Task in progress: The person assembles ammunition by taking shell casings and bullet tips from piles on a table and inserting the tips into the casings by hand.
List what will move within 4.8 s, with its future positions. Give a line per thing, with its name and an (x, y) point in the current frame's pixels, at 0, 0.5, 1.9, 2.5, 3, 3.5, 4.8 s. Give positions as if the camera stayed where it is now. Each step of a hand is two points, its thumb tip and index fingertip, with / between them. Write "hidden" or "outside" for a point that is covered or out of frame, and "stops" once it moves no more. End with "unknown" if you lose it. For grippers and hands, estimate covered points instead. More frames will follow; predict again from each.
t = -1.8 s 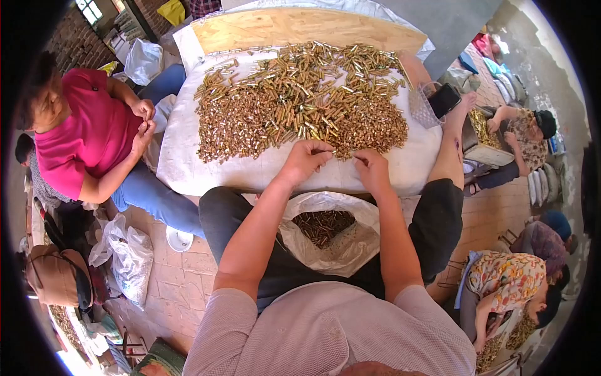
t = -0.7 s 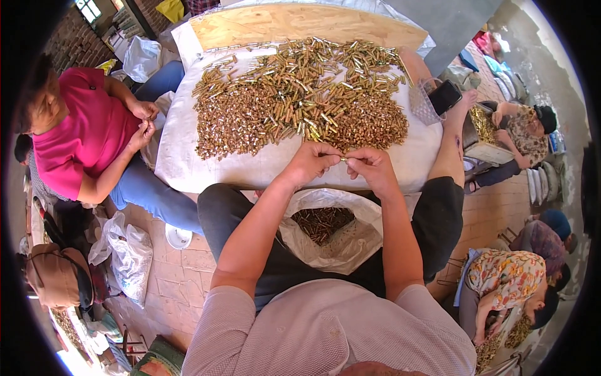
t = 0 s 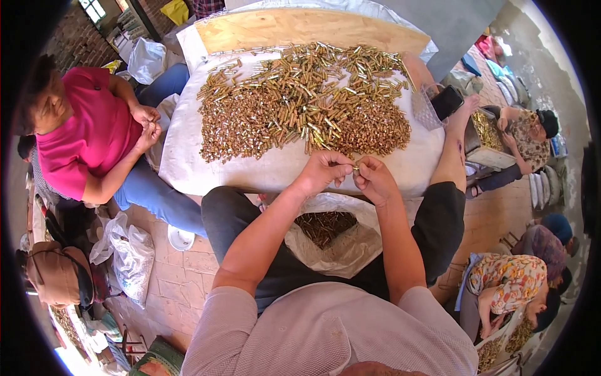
brass shell casing: (354, 168) (331, 191) hidden hidden hidden hidden hidden
brass shell casing: hidden hidden (340, 155) (344, 159) (349, 161) (357, 167) hidden
left hand: (351, 167)/(353, 167) (313, 138)/(310, 130) (332, 149)/(333, 149) (339, 153)/(339, 155) (342, 156)/(343, 157) (353, 161)/(354, 163) (337, 151)/(337, 145)
right hand: (360, 166)/(356, 160) (345, 184)/(344, 182) (354, 155)/(352, 151) (352, 160)/(352, 159) (358, 158)/(355, 158) (367, 164)/(364, 163) (355, 155)/(353, 155)

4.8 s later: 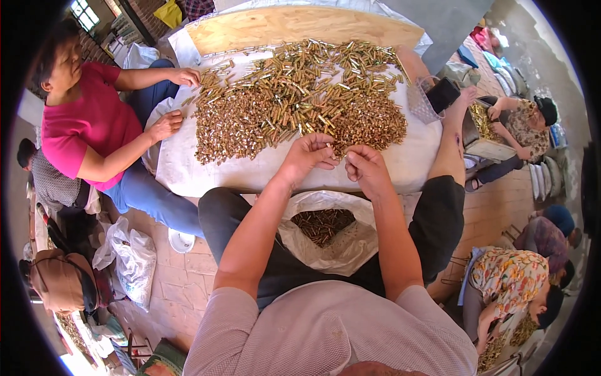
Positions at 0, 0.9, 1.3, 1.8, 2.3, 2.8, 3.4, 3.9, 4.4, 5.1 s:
brass shell casing: (332, 149) (340, 157) (349, 162) (327, 196) hidden hidden hidden hidden hidden hidden
brass shell casing: hidden hidden hidden hidden (300, 146) (326, 153) (334, 157) (342, 162) (345, 165) hidden
left hand: (331, 148)/(332, 142) (335, 150)/(333, 149) (342, 156)/(341, 155) (300, 149)/(296, 140) (301, 153)/(296, 144) (318, 147)/(318, 146) (328, 152)/(327, 151) (335, 156)/(335, 157) (339, 159)/(338, 159) (303, 149)/(302, 142)
right hand: (350, 152)/(348, 152) (350, 157)/(348, 157) (355, 158)/(351, 157) (339, 194)/(336, 194) (342, 160)/(342, 155) (342, 160)/(341, 157) (341, 160)/(341, 157) (348, 158)/(345, 158) (353, 161)/(351, 161) (347, 157)/(346, 153)

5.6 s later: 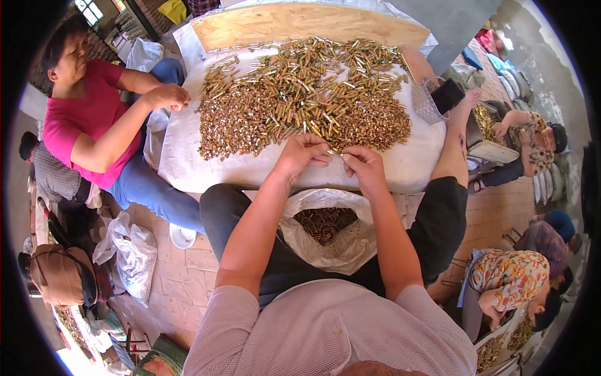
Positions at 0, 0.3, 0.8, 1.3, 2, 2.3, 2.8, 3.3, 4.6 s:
brass shell casing: (332, 151) (338, 154) (339, 156) (348, 164) (353, 163) (347, 162) hidden hidden hidden
brass shell casing: hidden hidden hidden hidden hidden hidden hidden (313, 136) (343, 156)
left hand: (325, 145)/(326, 144) (332, 148)/(331, 148) (334, 149)/(334, 150) (342, 156)/(341, 157) (347, 159)/(347, 161) (342, 156)/(342, 157) (312, 140)/(309, 139) (315, 138)/(313, 138) (340, 155)/(341, 153)
right hand: (346, 156)/(345, 153) (348, 155)/(347, 152) (346, 159)/(345, 156) (353, 161)/(351, 155) (362, 160)/(356, 159) (355, 161)/(351, 157) (345, 168)/(345, 163) (347, 156)/(343, 151) (352, 153)/(350, 153)

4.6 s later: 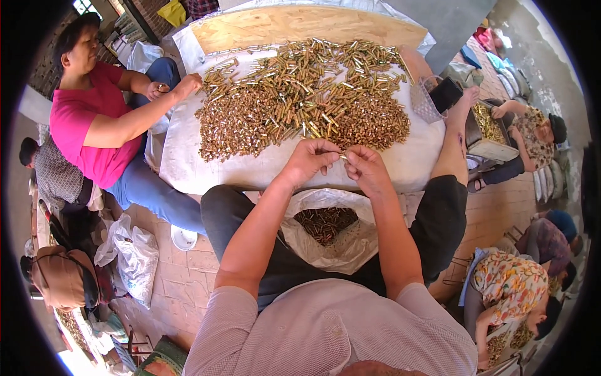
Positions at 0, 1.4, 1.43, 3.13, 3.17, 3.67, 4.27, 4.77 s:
brass shell casing: hidden hidden hidden (325, 144) (323, 144) (333, 151) (337, 152) (344, 158)
copper bullet tip: hidden hidden hidden (357, 151) (356, 151) (340, 152) (342, 153) hidden
left hand: (338, 155)/(339, 153) (345, 158)/(345, 157) (346, 158)/(346, 157) (318, 138)/(318, 134) (320, 139)/(321, 135) (327, 145)/(327, 145) (330, 146)/(329, 148) (336, 151)/(335, 153)

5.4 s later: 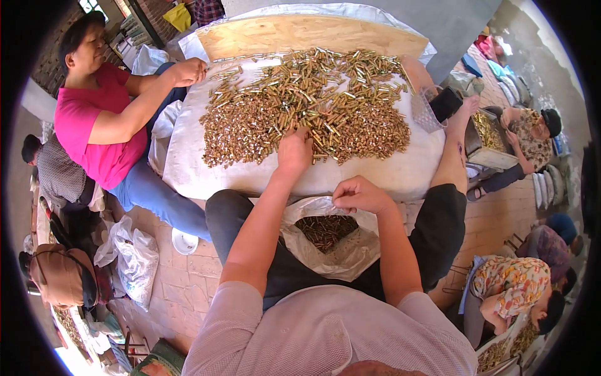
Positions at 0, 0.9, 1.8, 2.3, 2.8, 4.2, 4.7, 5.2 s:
brass shell casing: hidden (336, 155) (343, 162) (345, 163) (353, 167) hidden hidden hidden
handful of brass shell casings: hidden hidden hidden hidden (302, 118) (311, 134) (306, 137) (319, 156)
left hand: (309, 137)/(306, 129) (331, 156)/(333, 150) (339, 164)/(342, 162) (340, 164)/(343, 162) (349, 165)/(351, 165) (323, 142)/(320, 136) (318, 139)/(315, 131) (312, 127)/(310, 119)
right hand: (337, 198)/(338, 198) (348, 165)/(347, 163) (350, 163)/(349, 162) (353, 162)/(351, 162) (356, 165)/(353, 160) (325, 239)/(324, 234) (329, 184)/(331, 181) (351, 162)/(348, 156)

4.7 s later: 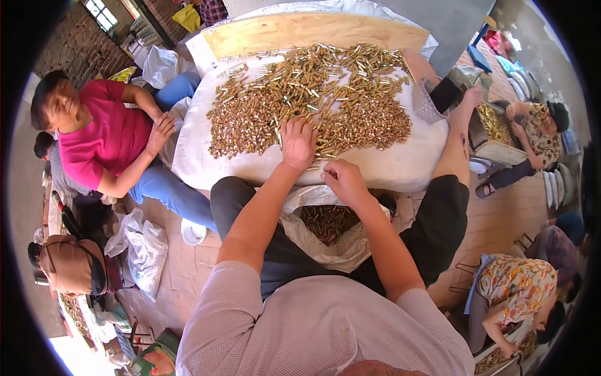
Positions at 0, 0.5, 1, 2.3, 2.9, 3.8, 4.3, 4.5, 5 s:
handful of brass shell casings: (302, 130) (315, 147) hidden hidden hidden hidden hidden hidden hidden
brass shell casing: hidden (311, 115) (328, 136) (354, 156) (336, 184) hidden hidden hidden hidden
copper bullet tip: hidden hidden (346, 152) (357, 158) hidden hidden hidden hidden hidden
brass shell casing: hidden hidden hidden hidden hidden (319, 154) (322, 154) (328, 154) (335, 155)
copper bullet tip: hidden hidden hidden hidden hidden hidden hidden (356, 153) (341, 156)
left hand: (315, 132)/(312, 124) (308, 119)/(306, 112) (327, 135)/(327, 131) (348, 150)/(347, 149) (309, 164)/(308, 158) (319, 155)/(316, 152) (320, 156)/(318, 153) (324, 157)/(325, 154) (331, 158)/(332, 155)
right hand: (326, 175)/(328, 172) (349, 154)/(346, 148) (347, 153)/(348, 151) (360, 151)/(358, 153) (340, 185)/(340, 185) (356, 153)/(356, 149) (356, 155)/(354, 151) (355, 156)/(355, 152) (344, 156)/(343, 153)

